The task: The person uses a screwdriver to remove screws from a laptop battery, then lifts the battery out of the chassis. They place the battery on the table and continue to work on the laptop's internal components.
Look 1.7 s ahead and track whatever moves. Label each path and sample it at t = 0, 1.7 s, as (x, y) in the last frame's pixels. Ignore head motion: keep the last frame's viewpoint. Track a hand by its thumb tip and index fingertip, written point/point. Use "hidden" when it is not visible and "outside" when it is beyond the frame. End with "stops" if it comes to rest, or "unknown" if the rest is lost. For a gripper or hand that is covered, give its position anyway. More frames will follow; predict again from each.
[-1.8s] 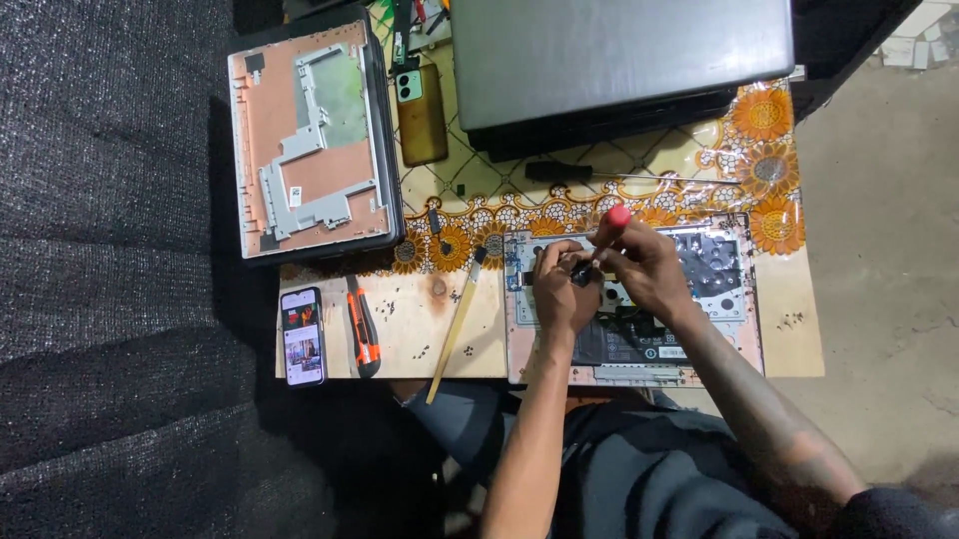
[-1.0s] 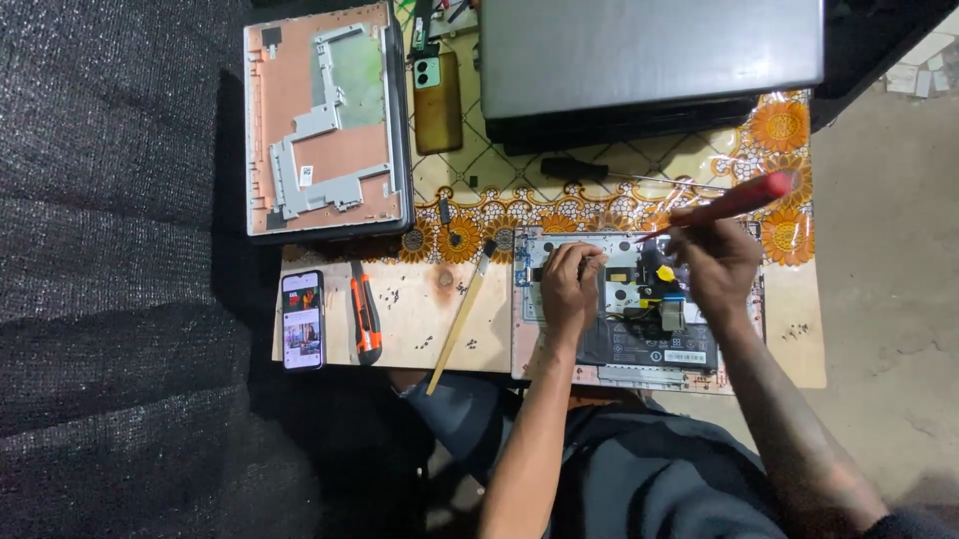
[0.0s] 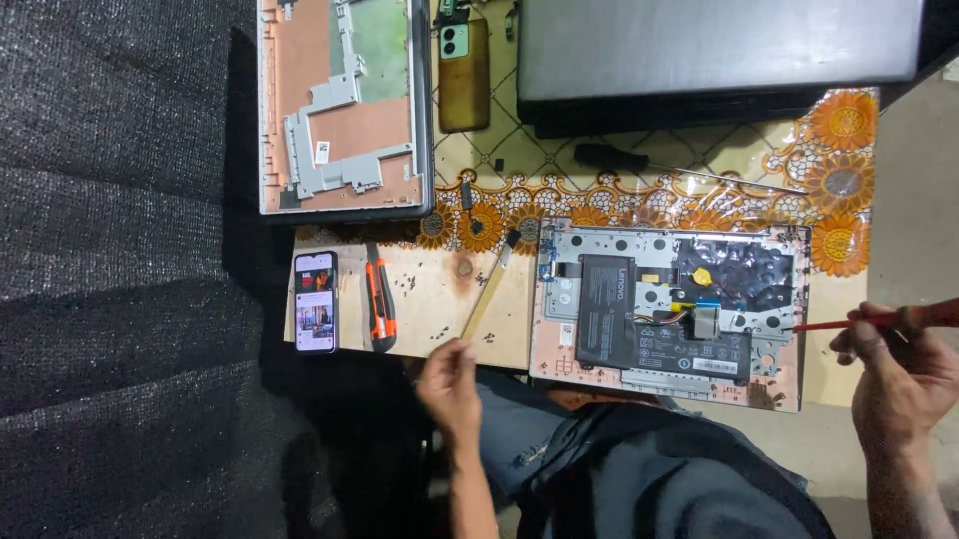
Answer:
left hand: (470, 350)/(465, 346) (437, 349)/(433, 342)
right hand: (859, 322)/(871, 313) (829, 347)/(839, 332)

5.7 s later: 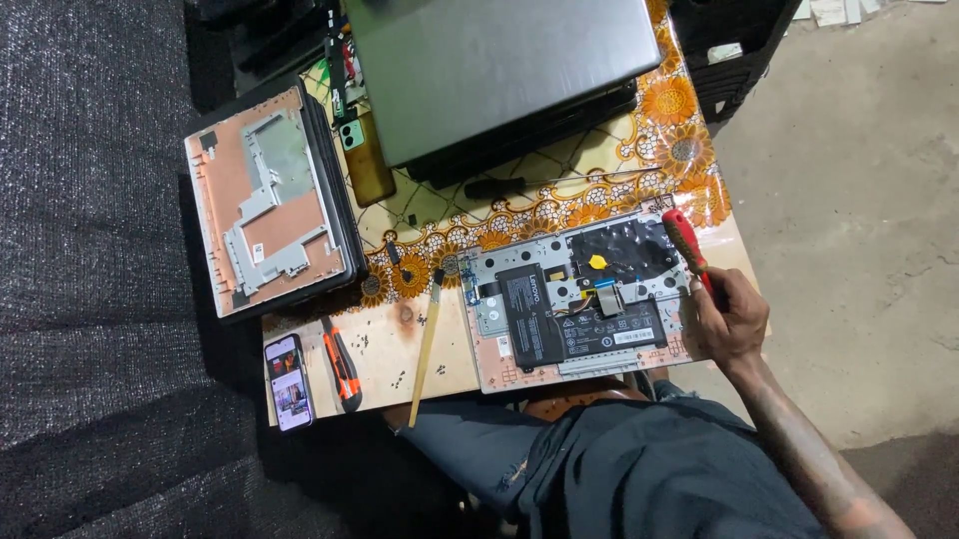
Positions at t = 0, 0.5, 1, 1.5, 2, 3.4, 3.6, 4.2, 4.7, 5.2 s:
red-handled screwdriver: (691, 256) (691, 252) (691, 252) (690, 255) (688, 255) (597, 226) (556, 220) stops
black L-shaped laptop battery: (563, 335) (563, 335) (563, 335) (563, 335) (570, 329) (444, 438) (490, 450) (535, 462) (485, 511) (485, 525)
long wooden-handled brush: (427, 346) (427, 346) (427, 346) (427, 346) (427, 346) (427, 346) (427, 346) (427, 346) (419, 353) (414, 364)
right hand: (696, 279)/(700, 273) (695, 279)/(700, 272) (694, 279)/(700, 271) (694, 281)/(699, 274) (692, 284)/(697, 276) (609, 243)/(611, 227) (569, 232)/(564, 219) (557, 225)/(559, 213) (427, 353)/(422, 347) (412, 352)/(414, 345)

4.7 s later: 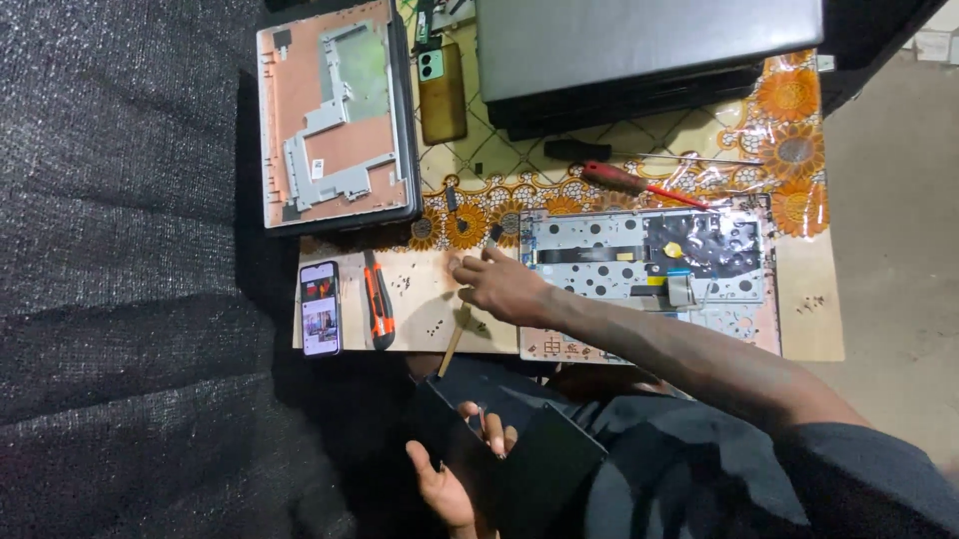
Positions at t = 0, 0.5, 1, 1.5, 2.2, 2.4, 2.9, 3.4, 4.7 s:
black L-shaped laptop battery: (517, 472) (515, 485) (523, 450) (532, 386) (588, 398) (633, 427) (674, 451) (665, 443) (613, 446)
long wooden-handled brush: (466, 304) (459, 314) (665, 246) (745, 486) (785, 471) (860, 423) (851, 385) (879, 328) (781, 398)
left hand: (410, 444)/(477, 413) (408, 455)/(476, 427) (448, 413)/(497, 410) (457, 366)/(492, 362) (500, 368)/(589, 342) (541, 366)/(643, 341) (603, 361)/(721, 386) (606, 361)/(717, 388) (512, 368)/(612, 379)
right hand: (477, 305)/(472, 298) (463, 300)/(465, 295) (649, 258)/(655, 246) (714, 479)/(701, 491) (777, 471)/(735, 466) (782, 403)/(778, 393) (782, 395)/(774, 407) (880, 336)/(892, 334) (742, 416)/(722, 408)

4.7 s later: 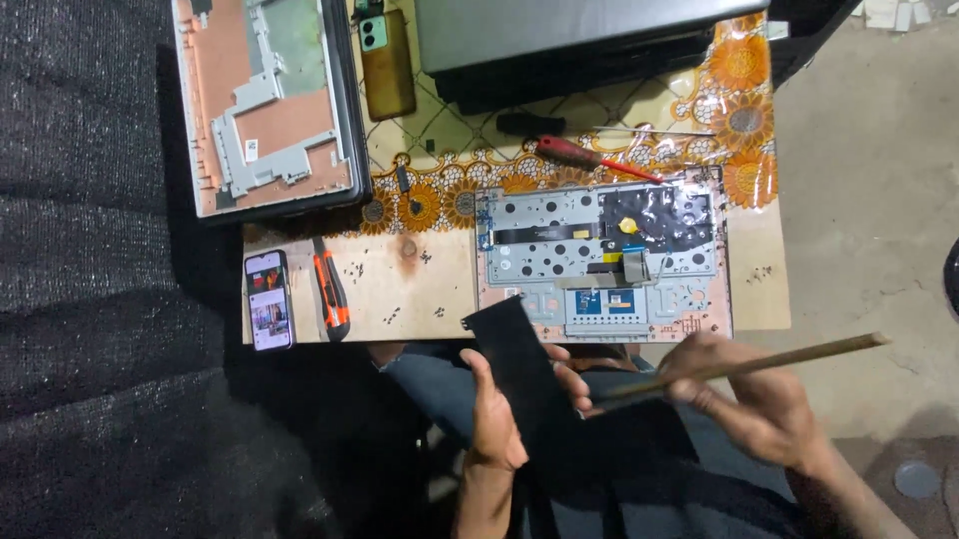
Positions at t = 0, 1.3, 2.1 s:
black L-shaped laptop battery: (566, 427) (424, 474) (423, 470)
long wooden-handled brush: (719, 373) (422, 297) (417, 303)
left hand: (463, 355)/(563, 360) (326, 460)/(382, 422) (327, 451)/(381, 417)
right hand: (682, 393)/(664, 387) (413, 303)/(410, 302) (449, 258)/(437, 244)

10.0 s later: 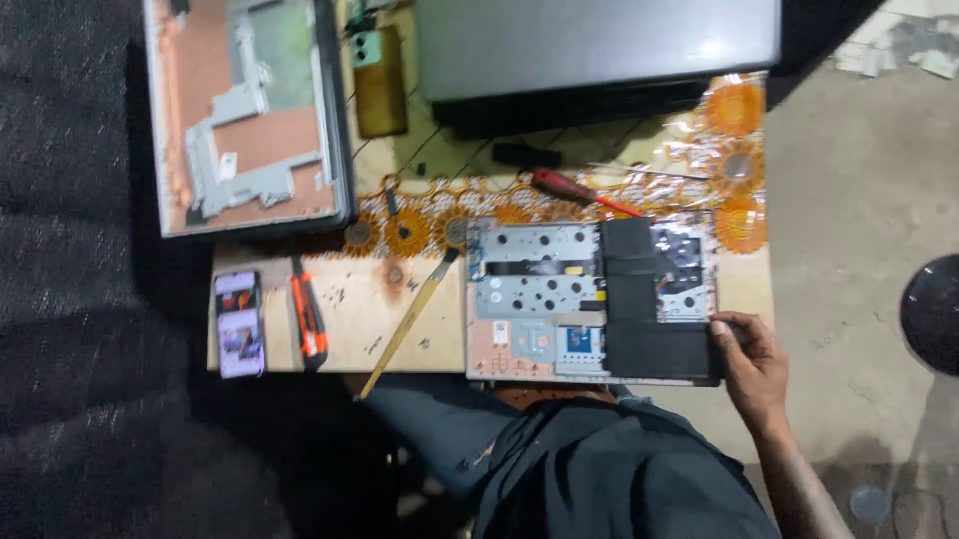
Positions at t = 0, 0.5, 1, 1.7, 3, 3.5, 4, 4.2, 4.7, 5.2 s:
black L-shaped laptop battery: (640, 331) (646, 327) (649, 323) (644, 341) (285, 205) (222, 103) (215, 113) (223, 112) stops
right hand: (718, 322)/(714, 313) (724, 320)/(723, 316) (725, 317)/(722, 315) (734, 341)/(727, 329) (750, 301)/(759, 285) (749, 298)/(752, 286) (746, 299)/(752, 286) (747, 299)/(751, 286) (747, 305)/(750, 291) (750, 304)/(756, 293)

